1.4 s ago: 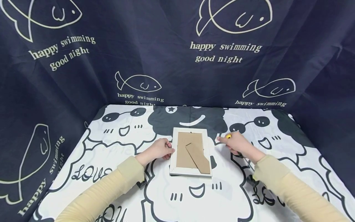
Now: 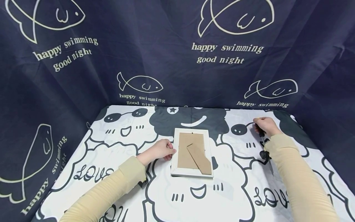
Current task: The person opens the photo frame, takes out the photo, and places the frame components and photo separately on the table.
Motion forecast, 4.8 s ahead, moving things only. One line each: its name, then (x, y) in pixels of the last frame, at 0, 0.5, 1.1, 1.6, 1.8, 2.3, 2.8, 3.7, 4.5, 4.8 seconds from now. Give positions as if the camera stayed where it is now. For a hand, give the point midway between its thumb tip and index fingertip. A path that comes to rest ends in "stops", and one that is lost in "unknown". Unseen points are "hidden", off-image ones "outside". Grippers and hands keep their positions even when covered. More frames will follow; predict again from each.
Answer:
black and yellow screwdriver: (262, 135) (259, 136) (258, 136) (255, 126) (254, 125) (256, 132) (259, 140) stops
right hand: (259, 124) (258, 124) (256, 126) (257, 125) (257, 124) (242, 119) (223, 124) (210, 129) stops

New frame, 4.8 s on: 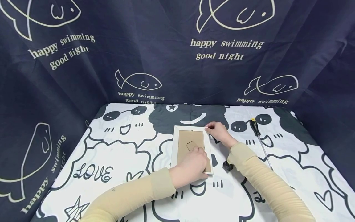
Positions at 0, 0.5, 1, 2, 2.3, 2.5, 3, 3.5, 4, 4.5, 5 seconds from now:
cream photo frame: (191, 149) (191, 149) (191, 148) (189, 146) (190, 147) (189, 146) (189, 145) (187, 142) (186, 143) (184, 143) (182, 142)
brown backing board with stand: (191, 146) (190, 146) (190, 145) (183, 137) (182, 138) (182, 138) (183, 137) (180, 136) (178, 136) (184, 158) (179, 155)
left hand: (209, 169) (206, 173) (207, 167) (211, 145) (211, 141) (212, 140) (210, 135) (208, 137) (205, 137) (201, 136) (193, 132)
right hand: (210, 129) (209, 126) (208, 124) (207, 121) (206, 120) (206, 120) (206, 120) (205, 116) (205, 115) (201, 119) (193, 120)

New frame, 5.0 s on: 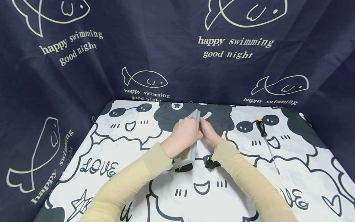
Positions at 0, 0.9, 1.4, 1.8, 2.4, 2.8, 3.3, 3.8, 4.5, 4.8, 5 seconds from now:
cream photo frame: (187, 141) (175, 138) (175, 137) (177, 137) (182, 135) (183, 134) (186, 130) (187, 132) (191, 134) (193, 135) (195, 137)
flower picture photo: hidden hidden hidden hidden hidden hidden hidden (187, 136) (192, 134) (194, 136) (196, 137)
left hand: (199, 131) (184, 126) (182, 125) (183, 123) (188, 121) (189, 121) (191, 118) (190, 117) (187, 118) (188, 121) (188, 124)
right hand: (199, 119) (190, 121) (189, 121) (188, 124) (190, 124) (192, 123) (195, 123) (200, 124) (208, 126) (212, 127) (215, 127)

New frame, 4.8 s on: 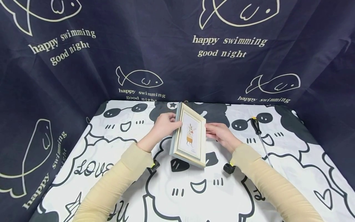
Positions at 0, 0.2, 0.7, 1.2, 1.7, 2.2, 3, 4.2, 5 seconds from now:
cream photo frame: (189, 134) (191, 136) (194, 139) (195, 141) (195, 142) stops
flower picture photo: (190, 135) (192, 136) (195, 138) (195, 140) (195, 141) (194, 142) stops
left hand: (183, 121) (183, 124) (185, 128) (185, 132) (184, 135) (182, 135) (182, 136) (181, 143) (182, 143)
right hand: (208, 126) (210, 126) (213, 128) (214, 130) (212, 131) (212, 131) (211, 131) (214, 145) (214, 146)

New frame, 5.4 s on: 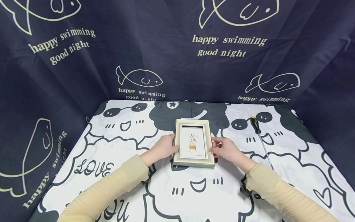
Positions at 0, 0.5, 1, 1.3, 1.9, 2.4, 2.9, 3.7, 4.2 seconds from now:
cream photo frame: (193, 142) (188, 137) (176, 131) (170, 129) (161, 126) (157, 125) stops
left hand: (182, 141) (175, 136) (163, 129) (158, 127) (149, 125) (146, 123) (146, 123) (148, 128) (160, 129)
right hand: (214, 144) (208, 139) (197, 132) (190, 130) (180, 127) (175, 126) (174, 126) (185, 125) (201, 133)

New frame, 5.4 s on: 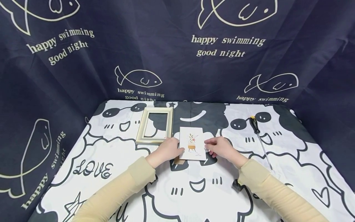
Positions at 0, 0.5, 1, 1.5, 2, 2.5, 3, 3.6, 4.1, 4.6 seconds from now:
flower picture photo: (192, 144) (192, 143) (192, 142) (192, 142) (192, 141) (193, 139) (194, 142) (199, 146) (206, 147) (213, 146)
left hand: (185, 150) (185, 149) (185, 143) (186, 143) (186, 143) (186, 142) (185, 146) stops
right hand: (209, 145) (208, 145) (208, 145) (208, 145) (209, 143) (208, 140) (207, 143) (213, 144) (220, 144) (227, 143)

